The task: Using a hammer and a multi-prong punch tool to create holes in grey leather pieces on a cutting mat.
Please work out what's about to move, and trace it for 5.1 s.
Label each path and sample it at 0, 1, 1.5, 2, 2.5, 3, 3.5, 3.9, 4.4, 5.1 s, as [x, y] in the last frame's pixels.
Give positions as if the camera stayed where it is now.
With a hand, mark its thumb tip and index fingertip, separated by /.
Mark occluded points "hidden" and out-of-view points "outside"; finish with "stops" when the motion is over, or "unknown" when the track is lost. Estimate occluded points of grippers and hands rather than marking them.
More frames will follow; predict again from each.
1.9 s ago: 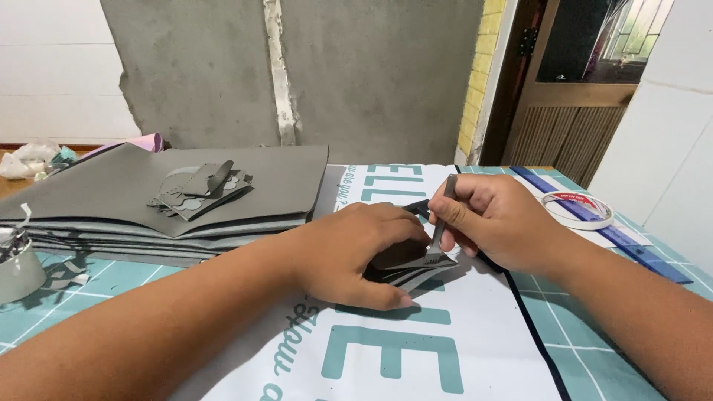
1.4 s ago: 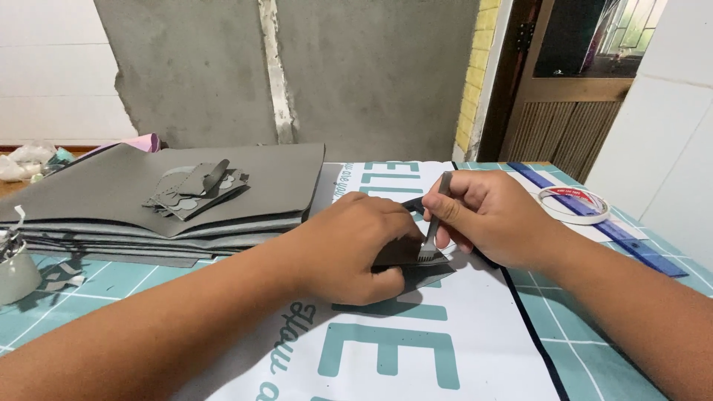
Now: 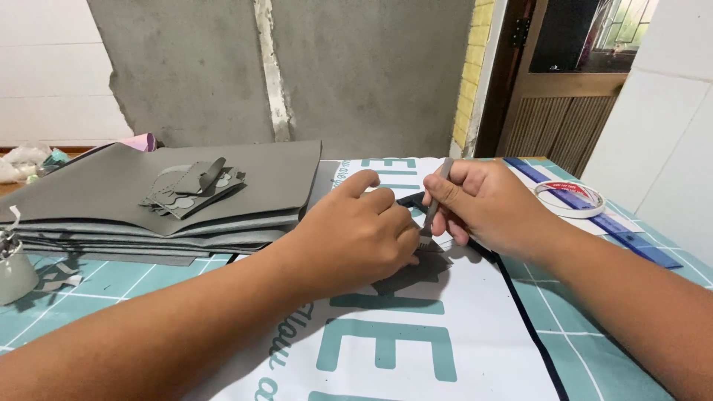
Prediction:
metal multi-prong punch: [435, 204] [431, 202] [434, 202] [428, 216] [424, 221] [424, 216] [433, 201] [424, 216] [431, 207] [430, 208]
left hand: [395, 243]/[404, 237] [413, 249]/[402, 230] [400, 237]/[402, 226] [397, 246]/[405, 243] [400, 248]/[408, 244] [402, 250]/[404, 245] [390, 242]/[406, 236] [389, 251]/[405, 246] [406, 254]/[406, 240] [404, 247]/[405, 242]
right hand: [427, 180]/[424, 213] [421, 180]/[422, 212] [427, 180]/[427, 212] [417, 197]/[416, 225] [413, 207]/[407, 228] [414, 201]/[410, 223] [425, 180]/[423, 212] [415, 197]/[412, 224] [422, 183]/[421, 218] [421, 189]/[422, 219]

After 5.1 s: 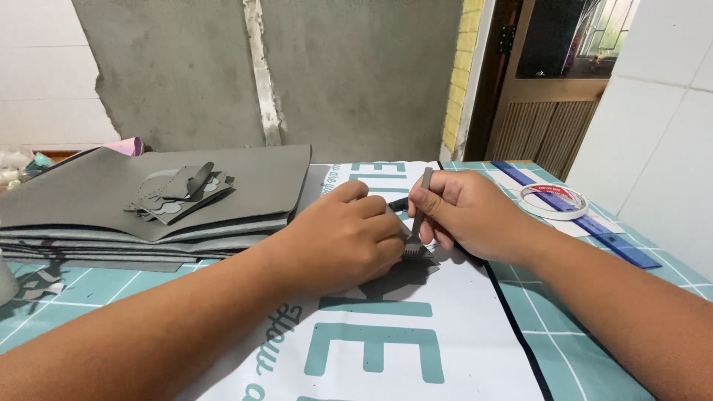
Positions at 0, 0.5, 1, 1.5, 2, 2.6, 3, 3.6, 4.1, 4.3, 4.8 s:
metal multi-prong punch: [419, 212] [417, 216] [414, 222] [412, 229] [415, 231] [414, 224] [412, 227] [412, 221] [412, 225] [412, 227] [401, 214]
small black hammer: [399, 205] [399, 205] [399, 205] [399, 205] [411, 212] [425, 220] [433, 226] [464, 153] [455, 183] [428, 212] [425, 200]
folded grey leather piece: [400, 266] [397, 273] [396, 277] [395, 278] [382, 253] [383, 261] [383, 261] [383, 261] [383, 261] [383, 261] [379, 257]
left hand: [393, 251]/[395, 246] [396, 256]/[398, 250] [397, 262]/[396, 259] [403, 259]/[395, 256] [403, 266]/[393, 254] [423, 222]/[420, 205] [421, 211]/[407, 216] [419, 226]/[403, 228] [419, 244]/[399, 240] [420, 245]/[400, 242] [400, 228]/[396, 223]
right hand: [410, 193]/[411, 222] [408, 194]/[406, 224] [402, 210]/[401, 235] [401, 219]/[404, 240] [400, 227]/[408, 242] [399, 230]/[414, 243] [443, 239]/[478, 237] [501, 168]/[508, 193] [500, 222]/[516, 241] [440, 277]/[476, 268] [443, 228]/[455, 246]

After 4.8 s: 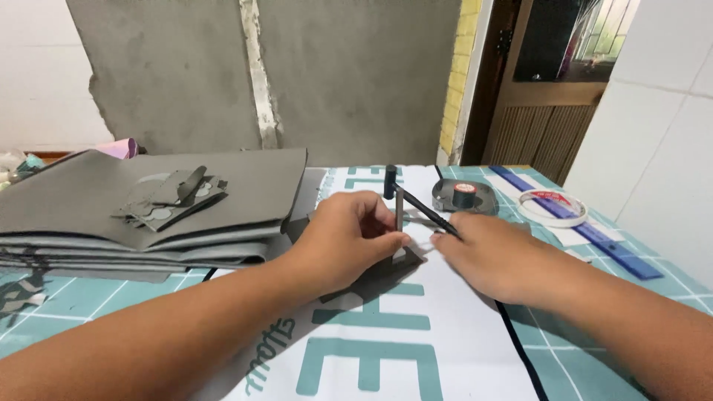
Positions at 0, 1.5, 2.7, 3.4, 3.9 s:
small black hammer: [424, 208] [528, 58] [446, 196] [457, 177] [445, 165]
right hand: [442, 236]/[455, 255] [552, 154]/[522, 199] [544, 188]/[529, 231] [528, 194]/[518, 241] [544, 178]/[528, 230]

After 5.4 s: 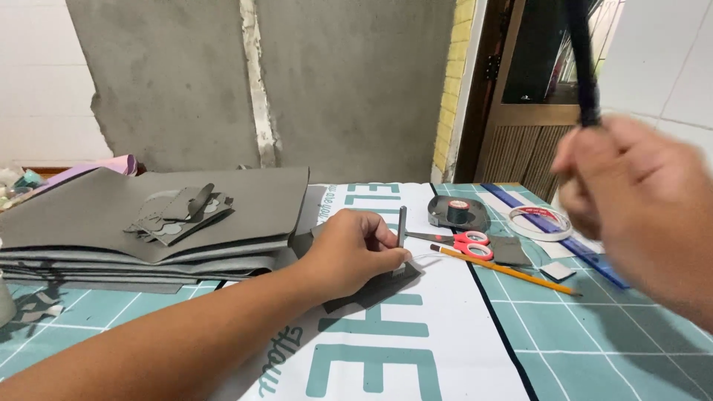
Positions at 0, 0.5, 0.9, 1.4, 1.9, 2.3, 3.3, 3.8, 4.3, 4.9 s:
metal multi-prong punch: [401, 238] [403, 238] [403, 240] [402, 242] [403, 241] [404, 244] [404, 240] [387, 216] [374, 210] [373, 211]
small black hammer: [583, 56] [588, 60] [446, 146] [471, 67] [467, 35] [448, 178] [435, 211] [420, 249] [412, 243] [412, 243]
folded grey leather piece: [377, 283] [377, 283] [377, 283] [377, 283] [377, 283] [377, 283] [377, 283] [365, 272] [361, 263] [362, 264]
left hand: [406, 255]/[388, 257] [407, 256]/[388, 258] [407, 257]/[388, 259] [407, 257]/[388, 259] [407, 257]/[388, 260] [406, 259]/[388, 260] [407, 258]/[391, 258] [396, 235]/[391, 238] [386, 215]/[380, 221] [386, 214]/[381, 219]
right hand: [554, 168]/[535, 205] [564, 159]/[534, 199] [542, 191]/[534, 230] [586, 174]/[545, 204] [570, 151]/[541, 193] [560, 192]/[533, 227] [468, 218]/[481, 254] [430, 241]/[444, 253] [422, 258]/[413, 245] [414, 260]/[413, 260]

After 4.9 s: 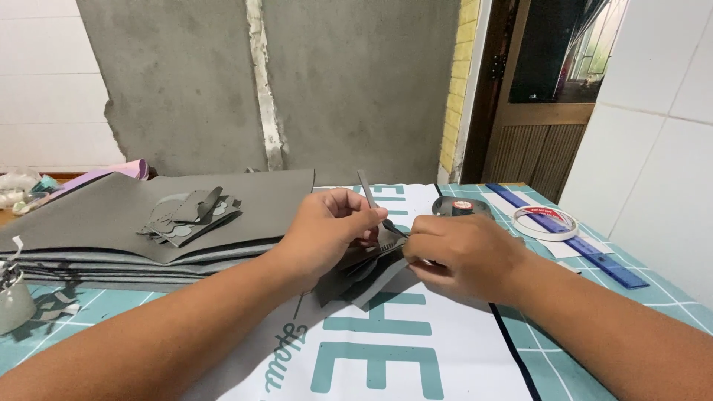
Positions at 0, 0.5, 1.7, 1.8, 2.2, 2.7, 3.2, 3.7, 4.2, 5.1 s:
metal multi-prong punch: [373, 211] [374, 211] [384, 224] [391, 240] [399, 246] [405, 249] [416, 244] [412, 252] stops
folded grey leather piece: [362, 263] [364, 265] [369, 273] [374, 287] [381, 286] [383, 288] [378, 275] [379, 276] [383, 282] [383, 287]
left hand: [386, 214]/[381, 219] [387, 214]/[382, 220] [395, 236]/[386, 222] [398, 245]/[392, 231] [403, 261]/[398, 247] [407, 264]/[402, 255] [391, 316]/[387, 247] [402, 298]/[405, 266] [391, 279]/[400, 265] [382, 279]/[393, 264]
right hand: [413, 258]/[412, 259] [411, 249]/[406, 236] [416, 263]/[419, 262] [420, 269]/[420, 271] [433, 256]/[434, 262] [396, 240]/[387, 223] [412, 218]/[406, 236] [401, 238]/[395, 248] [396, 243]/[397, 250] [397, 246]/[402, 257]

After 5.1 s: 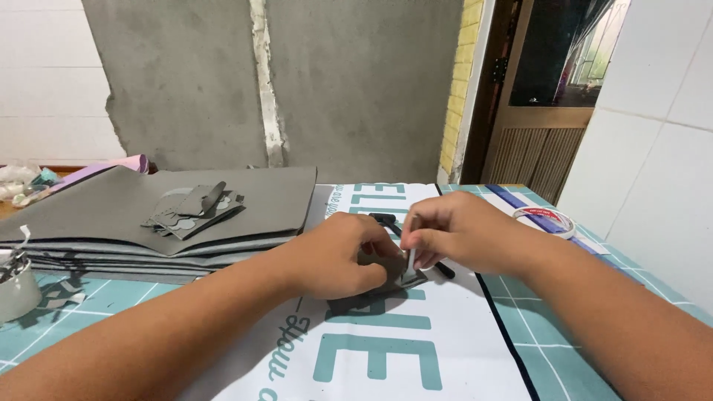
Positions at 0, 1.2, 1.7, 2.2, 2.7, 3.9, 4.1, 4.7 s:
metal multi-prong punch: [412, 247] [420, 235] [411, 245] [411, 246] [413, 243] [409, 237] stops
small black hammer: [427, 256] [427, 256] [427, 256] [427, 256] [427, 256] [427, 256] [421, 246] [436, 205]
folded grey leather piece: [385, 280] [402, 280] [392, 284] [386, 274] [382, 260] [385, 282] stops
left hand: [385, 272]/[396, 258] [383, 273]/[394, 264] [382, 266]/[391, 259] [378, 270]/[388, 256] [369, 235]/[385, 233] [408, 260]/[411, 236] [407, 257]/[412, 241] [408, 257]/[406, 253]
right hand: [400, 240]/[404, 252] [413, 212]/[409, 228] [400, 232]/[405, 244] [401, 235]/[407, 249] [397, 238]/[405, 252] [428, 210]/[433, 231] [436, 258]/[449, 268] [479, 211]/[476, 220]

